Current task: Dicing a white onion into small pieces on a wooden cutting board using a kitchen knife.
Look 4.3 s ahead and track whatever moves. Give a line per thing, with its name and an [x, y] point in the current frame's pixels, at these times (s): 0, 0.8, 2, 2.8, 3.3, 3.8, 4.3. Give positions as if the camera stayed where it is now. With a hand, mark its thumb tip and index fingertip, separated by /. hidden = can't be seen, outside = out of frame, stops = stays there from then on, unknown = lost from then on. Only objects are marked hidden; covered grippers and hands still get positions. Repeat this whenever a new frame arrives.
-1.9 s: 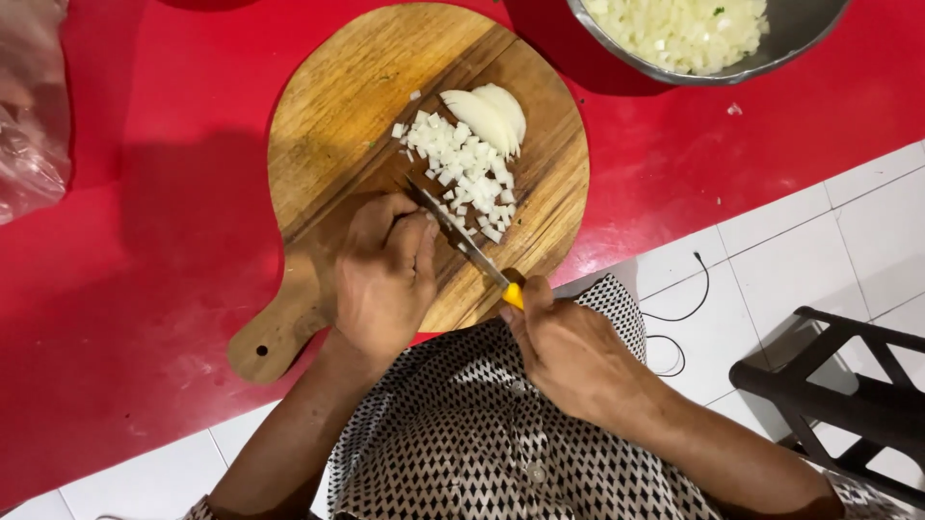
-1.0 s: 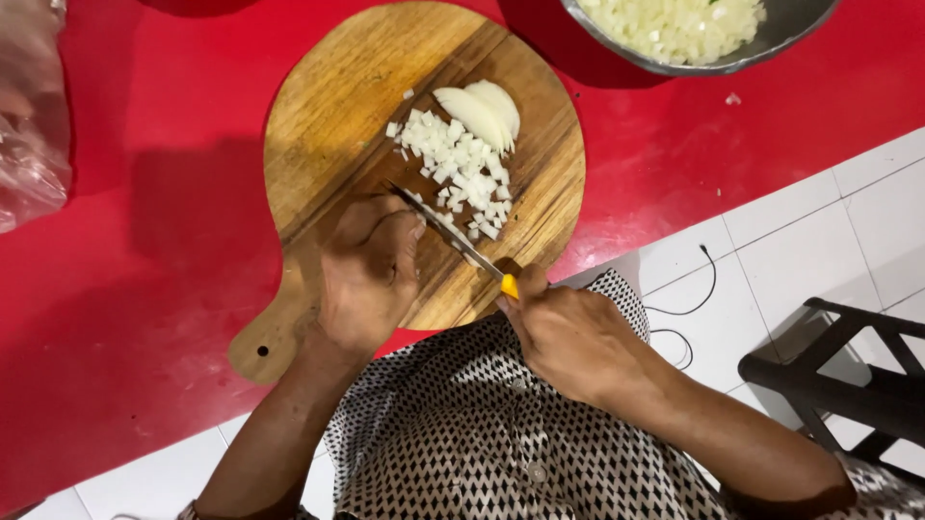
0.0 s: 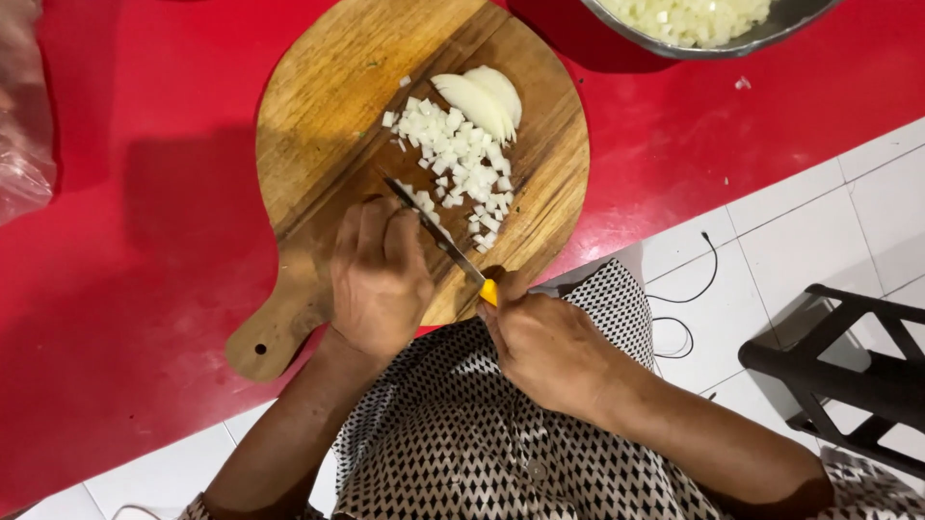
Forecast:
yellow-handled knife: [461, 260] [474, 257] [573, 245] [637, 219] [618, 214] [586, 206] [607, 197]
curved outer onion slice: [470, 103] [470, 103] [470, 103] [490, 129] [498, 130] [490, 119] hidden
left hand: [398, 222]/[408, 227] [405, 217]/[400, 215] [422, 254]/[454, 156] [443, 122]/[502, 82] [457, 123]/[472, 114] [454, 129]/[481, 100] [459, 111]/[453, 112]
right hand: [481, 311]/[497, 294] [504, 302]/[517, 296] [629, 299]/[631, 267] [663, 270]/[672, 289] [649, 263]/[629, 252] [622, 248]/[620, 257] [642, 251]/[655, 269]

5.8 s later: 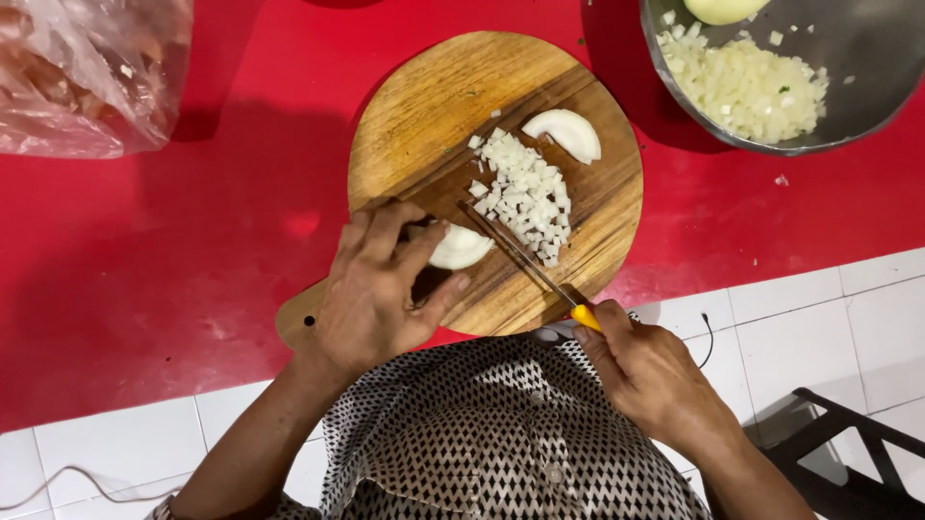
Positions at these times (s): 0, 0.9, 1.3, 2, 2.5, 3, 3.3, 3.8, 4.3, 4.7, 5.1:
yellow-handled knife: [549, 283] [565, 283] [566, 288] [557, 288] [557, 289] [564, 302] [557, 291] [555, 300] [552, 296] [550, 279] [549, 285]
curved outer onion slice: [465, 254] [454, 259] [454, 259] [459, 256] [471, 249] [488, 254] [486, 255] stops
small onion wedge: hidden [415, 170] [420, 190] stops
left hand: [467, 282]/[442, 225] [418, 166]/[409, 176] [422, 212]/[419, 195] [477, 278]/[463, 212] [460, 272]/[464, 237] [481, 278]/[492, 240] [474, 275]/[493, 244] [472, 280]/[494, 249] [474, 269]/[489, 240] [469, 276]/[490, 241] [454, 285]/[487, 242]
right hand: [580, 337]/[590, 323] [591, 340]/[599, 328] [592, 337]/[593, 324] [589, 339]/[590, 327] [589, 345]/[590, 318] [596, 358]/[612, 339] [601, 341]/[600, 293] [587, 356]/[602, 342] [576, 349]/[589, 340] [570, 331]/[588, 318] [579, 328]/[587, 300]

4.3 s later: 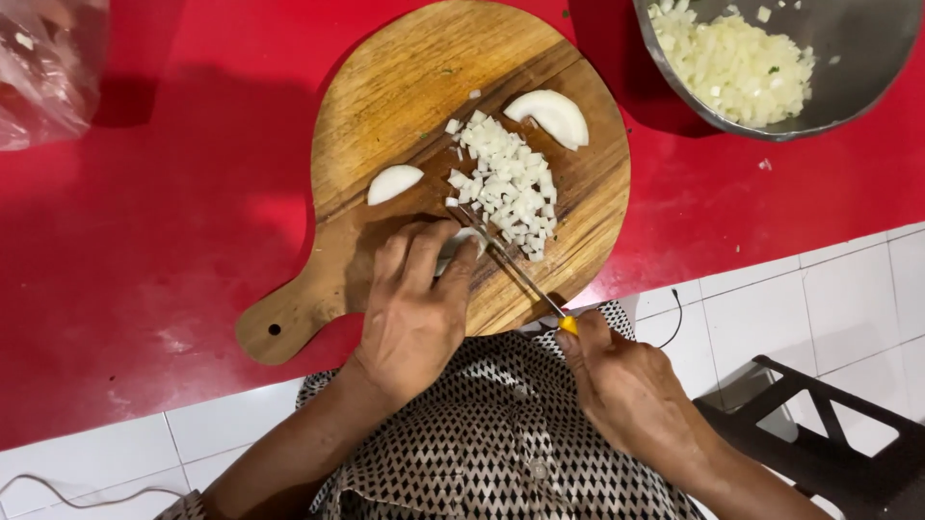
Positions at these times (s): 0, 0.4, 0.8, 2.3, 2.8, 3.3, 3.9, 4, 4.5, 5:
yellow-handled knife: [538, 292] [535, 274] [534, 281] [517, 268] [528, 288] [529, 281] [533, 279] [526, 290] [531, 276] [526, 267]
left hand: [456, 268]/[472, 238] [451, 275]/[473, 238] [434, 284]/[469, 239] [446, 279]/[462, 245] [472, 275]/[466, 235] [436, 281]/[467, 246] [463, 269]/[470, 243] [460, 271]/[466, 247] [432, 281]/[467, 252] [462, 263]/[469, 252]
right hand: [564, 348]/[576, 337] [557, 328]/[575, 314] [566, 326]/[574, 296] [547, 312]/[565, 298] [556, 342]/[568, 337] [556, 334]/[577, 309] [553, 336]/[568, 330] [549, 346]/[563, 338] [554, 332]/[577, 312] [546, 318]/[558, 312]

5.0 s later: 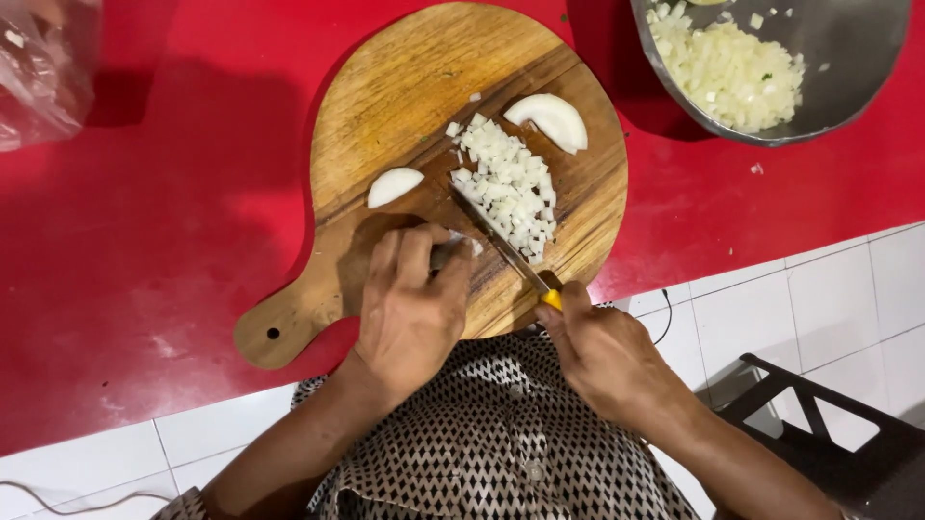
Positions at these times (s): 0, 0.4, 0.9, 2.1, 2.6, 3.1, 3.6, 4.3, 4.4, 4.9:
yellow-handled knife: [525, 267] [530, 281] [528, 286] [511, 279] [521, 297] [527, 273] [523, 288] [503, 286] [505, 280] [510, 290]
left hand: [461, 263]/[469, 252] [452, 258]/[462, 254] [459, 266]/[460, 251] [436, 279]/[465, 250] [449, 255]/[465, 247] [428, 273]/[466, 242] [468, 268]/[462, 241] [433, 276]/[458, 247] [450, 266]/[454, 245] [439, 266]/[458, 246]
right hand: [545, 317]/[557, 312] [548, 336]/[563, 331] [551, 339]/[577, 327] [541, 330]/[545, 291] [537, 353]/[556, 344] [544, 323]/[555, 320] [546, 338]/[564, 327] [523, 336]/[541, 327] [526, 328]/[540, 320] [528, 343]/[540, 337]

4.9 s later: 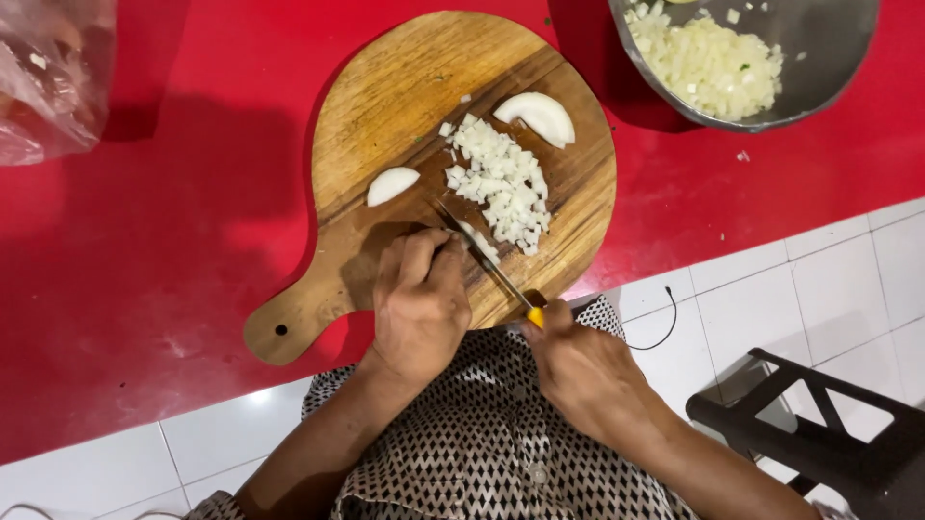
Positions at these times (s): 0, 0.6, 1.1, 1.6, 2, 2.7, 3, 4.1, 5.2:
yellow-handled knife: [509, 285] [506, 283] [507, 291] [509, 275] [507, 289] [485, 286] [483, 280] [488, 295] [564, 277]
curved outer onion slice: [454, 240] hidden hidden [442, 242] [443, 247] [435, 246] hidden hidden hidden
left hand: [439, 263]/[457, 243] [448, 254]/[455, 256] [448, 252]/[452, 250] [413, 272]/[444, 244] [426, 268]/[435, 243] [422, 267]/[428, 241] [429, 252]/[434, 249] [423, 252]/[429, 260] [404, 212]/[411, 170]
right hand: [528, 334]/[540, 329] [526, 323]/[544, 317] [521, 336]/[540, 331] [528, 318]/[539, 320] [523, 339]/[543, 325] [515, 330]/[529, 318] [499, 321]/[518, 315] [510, 332]/[523, 337] [591, 327]/[602, 303]

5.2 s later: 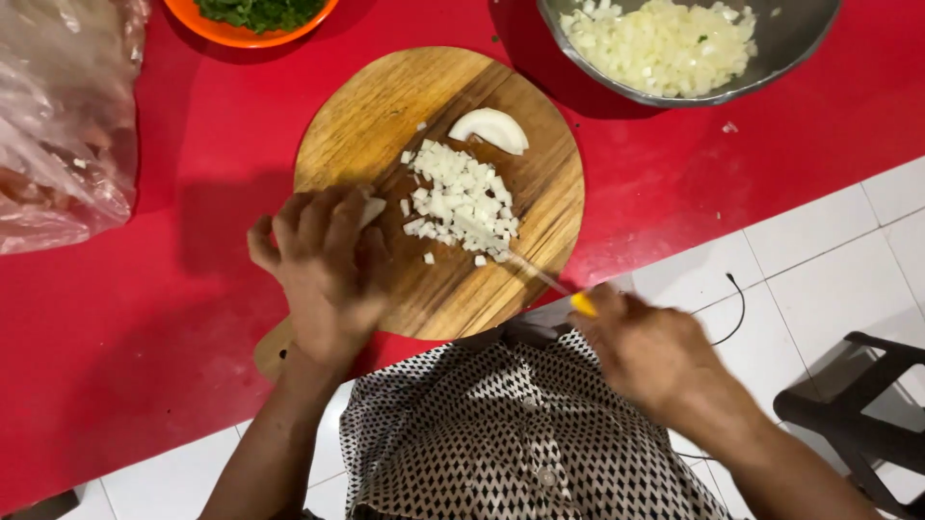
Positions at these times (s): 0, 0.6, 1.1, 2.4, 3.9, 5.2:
yellow-handled knife: [546, 277] [505, 281] [492, 300] [492, 302] [480, 295] [484, 303]
small onion wedge: [370, 211] [427, 265] [430, 264] [421, 265] [432, 259] [423, 262]
left hand: [366, 237]/[367, 199] [410, 287]/[425, 269] [422, 280]/[427, 266] [401, 275]/[416, 265] [414, 275]/[420, 264] [405, 282]/[408, 270]
right hand: [576, 325]/[590, 299] [536, 330]/[546, 318] [560, 350]/[533, 330] [524, 350]/[536, 329] [518, 341]/[517, 338] [510, 347]/[521, 332]

